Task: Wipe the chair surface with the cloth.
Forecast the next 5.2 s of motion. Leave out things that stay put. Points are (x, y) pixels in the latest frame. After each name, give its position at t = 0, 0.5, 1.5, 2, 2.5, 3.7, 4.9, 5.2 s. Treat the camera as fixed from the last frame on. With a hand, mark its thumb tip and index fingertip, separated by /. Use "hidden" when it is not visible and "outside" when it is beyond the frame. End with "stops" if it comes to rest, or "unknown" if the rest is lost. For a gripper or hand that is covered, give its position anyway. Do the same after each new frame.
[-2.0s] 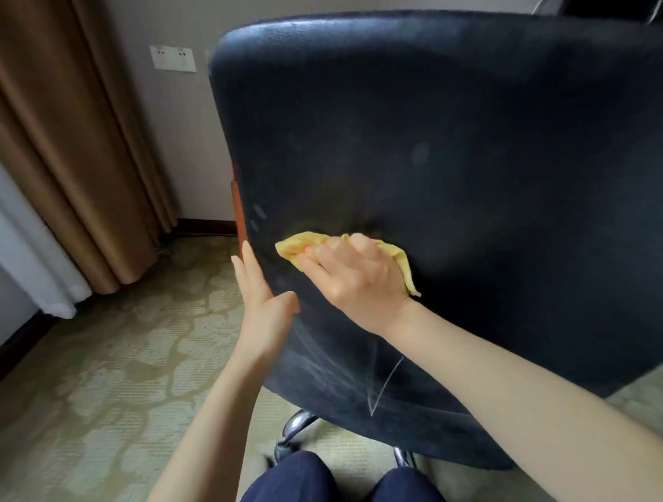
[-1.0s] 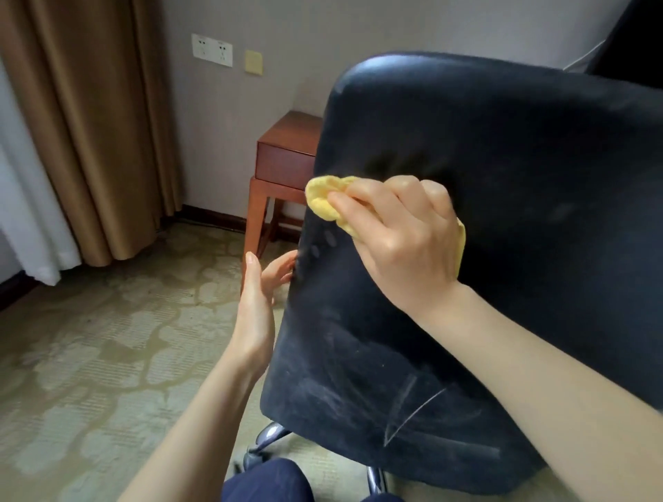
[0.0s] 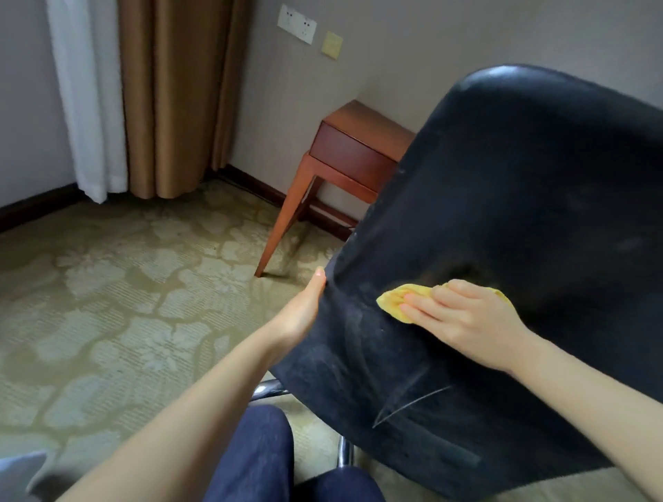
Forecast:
yellow cloth: (440, 303) (373, 246) (404, 303) (348, 275) (370, 337) (352, 340) (374, 267) (373, 332)
left hand: (323, 267)/(337, 280) (300, 286)/(314, 291) (297, 248)/(304, 262) (283, 253)/(312, 267) (286, 274)/(314, 284) (294, 285)/(305, 290) (317, 289)/(326, 286) (318, 291)/(325, 290)
right hand: (433, 293)/(414, 296) (356, 242)/(347, 241) (403, 294)/(386, 290) (336, 268)/(330, 264) (359, 334)/(344, 328) (357, 368)/(332, 345) (347, 267)/(334, 250) (366, 346)/(345, 324)

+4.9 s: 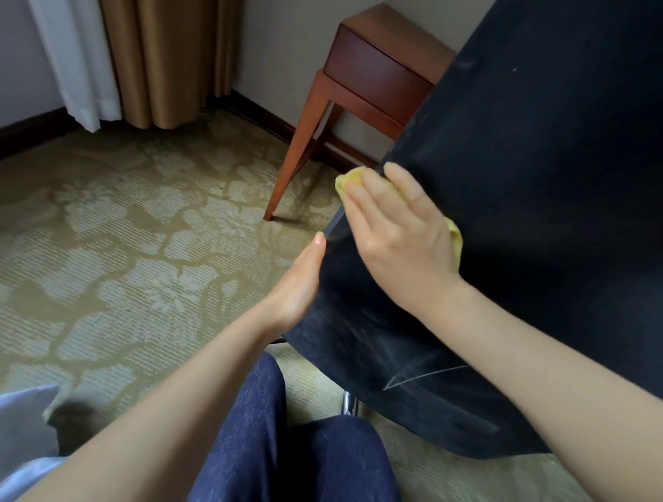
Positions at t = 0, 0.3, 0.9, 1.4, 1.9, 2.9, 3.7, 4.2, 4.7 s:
yellow cloth: (398, 209) (386, 289) (533, 314) (433, 341) (481, 361) (442, 373) (598, 325) (439, 366) (522, 422)
right hand: (362, 207)/(345, 183) (377, 304)/(353, 278) (504, 311)/(481, 295) (414, 349)/(394, 331) (471, 366)/(441, 352) (425, 390)/(409, 367) (575, 319)/(561, 303) (415, 374)/(408, 353) (504, 428)/(492, 416)

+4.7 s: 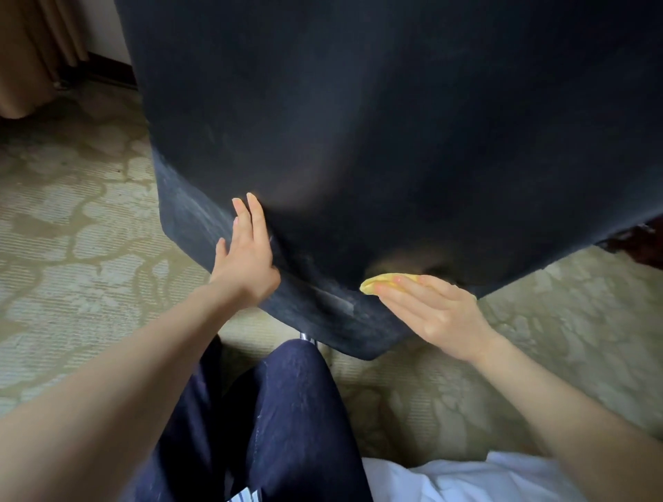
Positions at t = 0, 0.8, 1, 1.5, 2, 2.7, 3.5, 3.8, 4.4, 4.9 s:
yellow cloth: (408, 285) (433, 285) (415, 305) (472, 262) (410, 264) (385, 288) (277, 220) (306, 263) (351, 221) (207, 152)
left hand: (260, 265)/(249, 195) (292, 272)/(264, 208) (291, 272)/(265, 208) (280, 272)/(264, 202) (289, 275)/(265, 207) (291, 279)/(267, 199) (228, 282)/(218, 225) (251, 285)/(232, 227) (258, 289)/(240, 232) (217, 272)/(226, 232)
right hand: (395, 295)/(383, 288) (411, 292)/(394, 284) (404, 311)/(383, 303) (453, 265)/(435, 262) (394, 264)/(376, 256) (368, 296)/(356, 293) (258, 231)/(242, 221) (293, 281)/(276, 269) (330, 228)/(317, 229) (190, 169)/(189, 165)

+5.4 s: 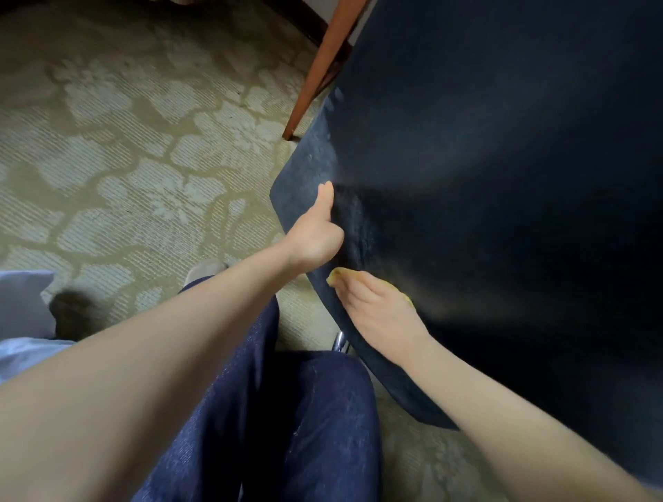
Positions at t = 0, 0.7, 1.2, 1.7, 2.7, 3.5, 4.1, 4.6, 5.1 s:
yellow cloth: (370, 287) (461, 187) (344, 167) (389, 300) (359, 361) outside (370, 268) (331, 315) (494, 157)
left hand: (329, 234)/(324, 175) (332, 273)/(333, 200) (305, 248)/(318, 190) (295, 250)/(305, 212) (472, 301)/(411, 342) (369, 274)/(398, 273) (315, 255)/(332, 279) (318, 237)/(399, 292) (305, 226)/(351, 233)
right hand: (357, 304)/(333, 279) (429, 200)/(407, 185) (317, 187)/(312, 164) (367, 311)/(360, 304) (378, 370)/(387, 341) (649, 385)/outside (413, 252)/(386, 241) (310, 378)/(334, 319) (604, 156)/(554, 150)

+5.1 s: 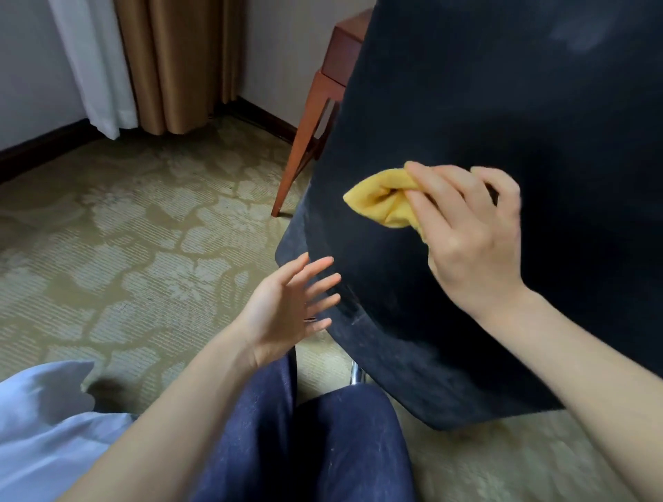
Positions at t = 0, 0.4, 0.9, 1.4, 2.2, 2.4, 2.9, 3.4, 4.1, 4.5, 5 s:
yellow cloth: (394, 200) (351, 194) (319, 227) (374, 278) (317, 193) (303, 223) (316, 260) (350, 245) (310, 257) (369, 294) (344, 239)
left hand: (312, 256)/(339, 258) (291, 244)/(302, 242) (273, 242)/(271, 231) (295, 210)/(289, 200) (239, 210)/(257, 207) (244, 212)/(259, 207) (289, 203)/(298, 211) (256, 248)/(261, 246) (256, 263)/(262, 252) (291, 272)/(296, 236) (272, 270)/(301, 232)
right hand: (431, 191)/(418, 192) (330, 211)/(320, 188) (299, 247)/(282, 222) (371, 313)/(352, 295) (289, 206)/(292, 197) (283, 252)/(272, 223) (302, 279)/(288, 263) (338, 270)/(316, 258) (295, 282)/(281, 264) (358, 317)/(335, 300) (326, 261)/(308, 238)

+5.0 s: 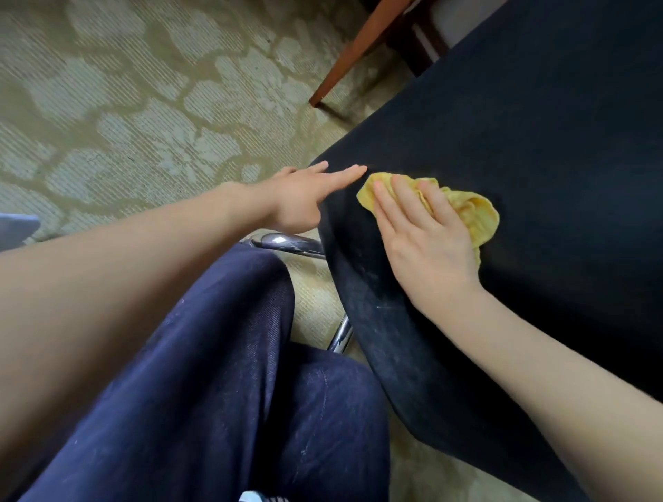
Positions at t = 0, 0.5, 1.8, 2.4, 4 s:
yellow cloth: (432, 209) (390, 310) (409, 344) (551, 372) (444, 391)
left hand: (299, 206)/(362, 163) (360, 232)/(376, 159) (343, 283)/(376, 217) (370, 287)/(385, 215) (383, 322)/(402, 265)
right hand: (388, 230)/(374, 182) (363, 325)/(346, 293) (378, 358)/(361, 327) (528, 374)/(516, 319) (428, 398)/(418, 362)

